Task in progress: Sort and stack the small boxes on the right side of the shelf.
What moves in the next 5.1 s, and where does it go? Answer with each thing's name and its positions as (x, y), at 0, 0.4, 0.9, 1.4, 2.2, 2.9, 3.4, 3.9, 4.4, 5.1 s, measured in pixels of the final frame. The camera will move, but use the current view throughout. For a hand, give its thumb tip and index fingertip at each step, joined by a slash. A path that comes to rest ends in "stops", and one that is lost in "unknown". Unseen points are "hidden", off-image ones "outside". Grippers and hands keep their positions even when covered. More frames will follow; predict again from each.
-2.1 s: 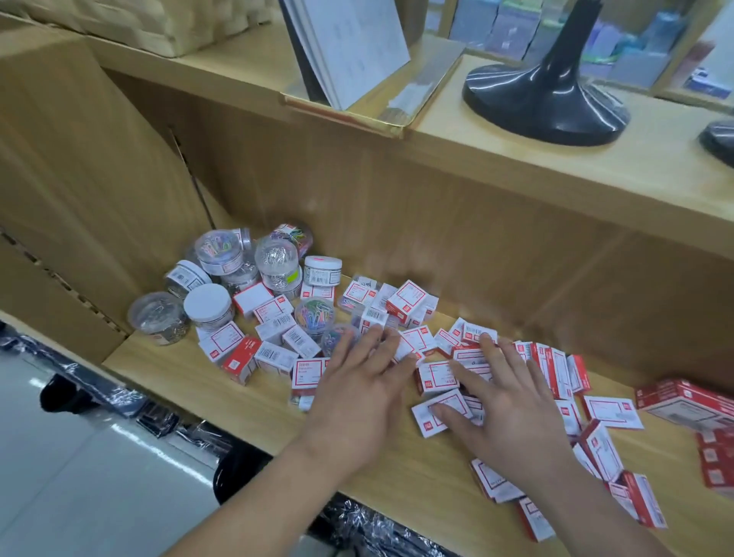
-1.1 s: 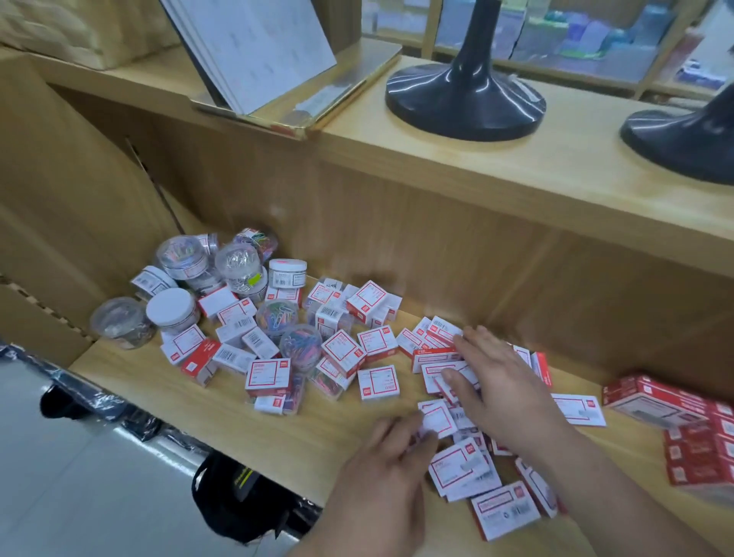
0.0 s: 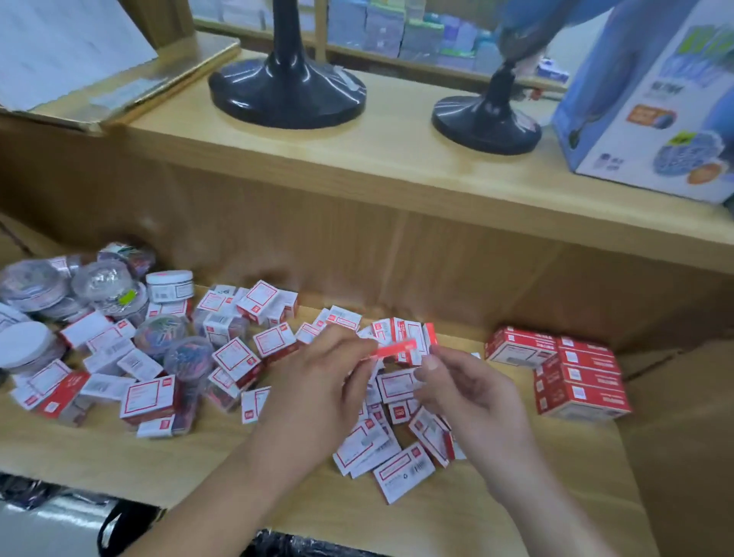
larger red and white staple box: hidden hidden hidden hidden hidden (385, 368) (342, 393) (354, 413) (410, 402) (524, 363)
small red and white box: (393, 349) (472, 391) (508, 410) (458, 377) (456, 367) stops
left hand: (366, 359)/(377, 343) (441, 397)/(451, 364) (469, 411)/(478, 398) (414, 351)/(407, 320) (417, 425)/(412, 371) (386, 385)/(405, 329) (348, 429)/(337, 355) (337, 422)/(327, 368) (384, 414)/(379, 392) (514, 364)/(521, 354)
right hand: (427, 364)/(422, 356) (490, 387)/(489, 364) (528, 405)/(530, 394) (471, 376)/(480, 382) (458, 408)/(455, 398) (472, 462)/(497, 428) (428, 436)/(444, 406) (371, 412)/(368, 382) (427, 421)/(425, 398) (588, 389)/(594, 386)

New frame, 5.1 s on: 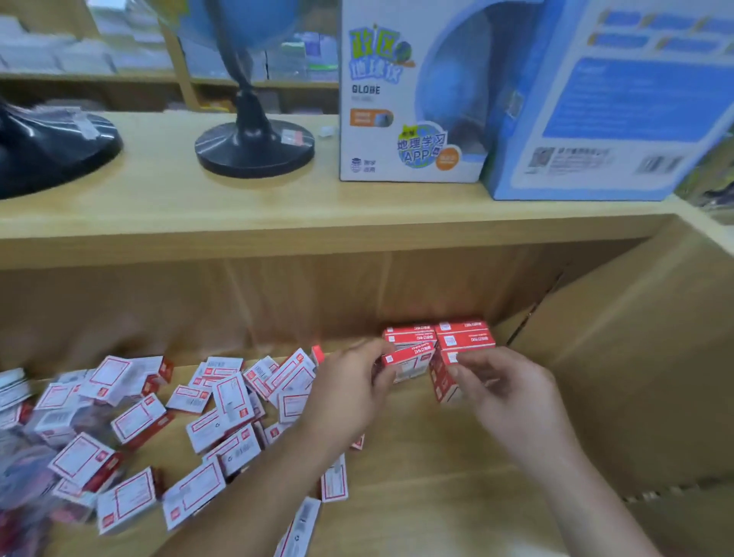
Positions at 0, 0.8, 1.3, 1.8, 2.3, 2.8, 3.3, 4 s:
left hand: (393, 366)/(397, 354) (361, 376)/(353, 370) (396, 362)/(374, 371) (301, 395)/(302, 374) outside/(223, 476) (222, 549)/(201, 502) (192, 494)/(186, 462) (272, 392)/(277, 349)
right hand: (454, 372)/(455, 369) (421, 366)/(415, 338) (431, 354)/(439, 338) (359, 407)/(358, 388) (259, 540)/(300, 420) (278, 507)/(309, 423) (287, 489)/(305, 429) (296, 412)/(309, 360)

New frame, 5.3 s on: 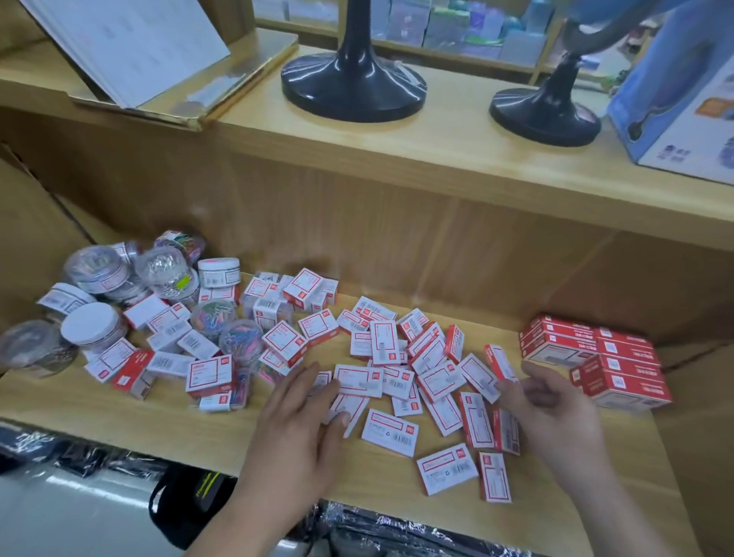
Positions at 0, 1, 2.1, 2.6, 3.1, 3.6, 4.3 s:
small red and white box: (500, 363) (488, 378) (524, 383) (559, 374) (500, 351) (482, 357) (505, 323)
small white barcode box: (447, 469) (452, 465) hidden (437, 449) stops
left hand: (341, 414)/(337, 389) (445, 489)/(442, 427) (455, 423)/(457, 395) (476, 347)/(455, 327) (406, 321)/(409, 309) (462, 347)/(464, 329) (490, 317)/(466, 324)
right hand: (504, 384)/(519, 366) (475, 502)/(508, 421) (521, 399)/(531, 391) (558, 382)/(567, 372) (503, 359)/(511, 351) (492, 364)/(494, 351) (526, 397)/(524, 398)

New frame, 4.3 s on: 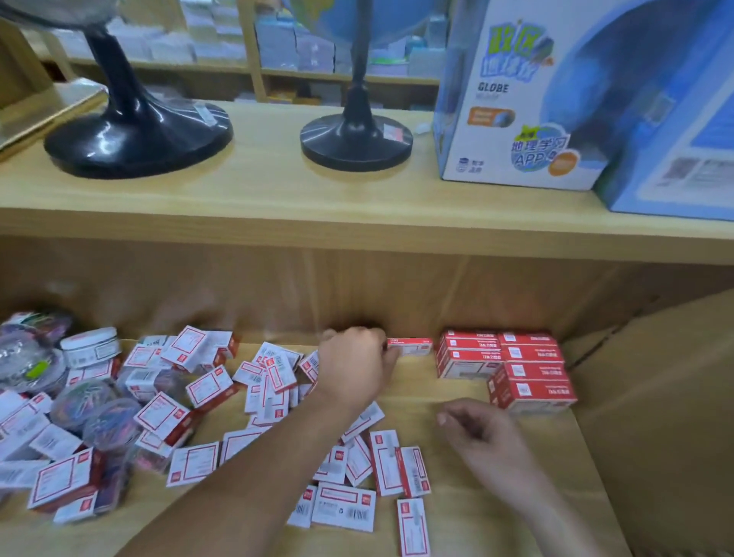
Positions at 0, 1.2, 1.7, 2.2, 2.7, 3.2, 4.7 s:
small red and white box: (366, 419) (383, 393) (403, 354) (410, 352) stops
small red and white box: (388, 462) (388, 462) (388, 462) (388, 462) (388, 462) (392, 461) (406, 358)
tiny red and white box: (414, 471) (414, 471) (414, 471) (414, 471) (414, 471) (431, 459) (430, 478)
left hand: (395, 342)/(374, 352) (365, 397)/(362, 376) (385, 357)/(370, 364) (387, 360)/(368, 368) (381, 358)/(378, 355) (393, 491)/(376, 439) (389, 360)/(368, 372)
right hand: (438, 422)/(433, 426) (401, 401)/(396, 393) (438, 398)/(434, 390) (427, 405)/(431, 390) (427, 409)/(428, 392) (401, 473)/(403, 438) (426, 397)/(430, 385)

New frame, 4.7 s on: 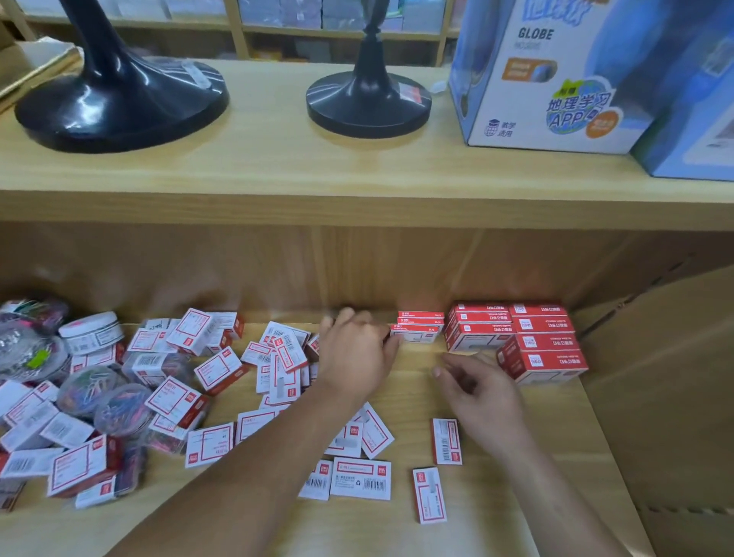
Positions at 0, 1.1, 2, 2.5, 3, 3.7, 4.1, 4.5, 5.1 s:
small red and white box: (347, 439) (328, 437) (342, 430) (320, 412) (371, 401) (418, 357) (419, 342) (424, 338) (425, 335)
small red and white box: (374, 432) (369, 423) (386, 410) (396, 401) (377, 434) (419, 368) (420, 352) (425, 347) (425, 345)
left hand: (399, 335)/(377, 348) (324, 458)/(313, 420) (332, 430)/(332, 406) (309, 409)/(304, 385) (364, 421)/(362, 394) (410, 371)/(409, 348) (409, 356)/(387, 338) (407, 350)/(387, 350) (408, 352)/(389, 343)
right hand: (437, 371)/(441, 359) (364, 445)/(366, 426) (388, 416)/(384, 400) (415, 405)/(411, 379) (374, 414)/(391, 388) (437, 373)/(443, 347) (439, 368)/(446, 370) (438, 356)/(449, 366) (439, 351)/(449, 363)

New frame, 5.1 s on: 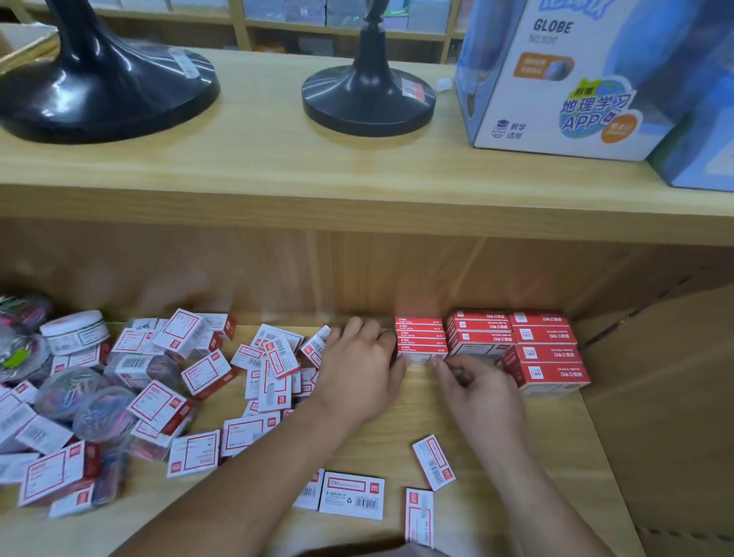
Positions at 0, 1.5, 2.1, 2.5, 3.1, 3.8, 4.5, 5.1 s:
tiny red and white box: (434, 462) (437, 456) (445, 455) (426, 444) (351, 450) stops
tiny red and white box: (420, 517) (420, 517) (405, 488) (370, 482) stops
small white barcode box: (352, 495) (360, 483) (339, 514) (321, 542) stops
small white barcode box: (310, 489) (310, 489) (310, 489) (303, 490) (292, 491) (300, 495) stops
small red and white box: (345, 392) (345, 392) (345, 392) (345, 392) (345, 392) (356, 378) (369, 412) (380, 403)
small red and white box: (334, 367) (334, 367) (334, 367) (334, 367) (334, 367) (349, 361) (351, 399) (321, 416)
left hand: (404, 359)/(385, 349) (365, 481)/(357, 456) (408, 506)/(390, 474) (349, 451)/(342, 431) (286, 481)/(284, 457) (354, 399)/(335, 358) (369, 429)/(359, 411) (321, 404)/(318, 377)
right hand: (436, 360)/(446, 372) (426, 474)/(431, 448) (456, 456)/(448, 439) (421, 445)/(421, 440) (366, 435)/(353, 425) (383, 425)/(388, 396) (369, 397)/(369, 392) (383, 382)/(379, 385)

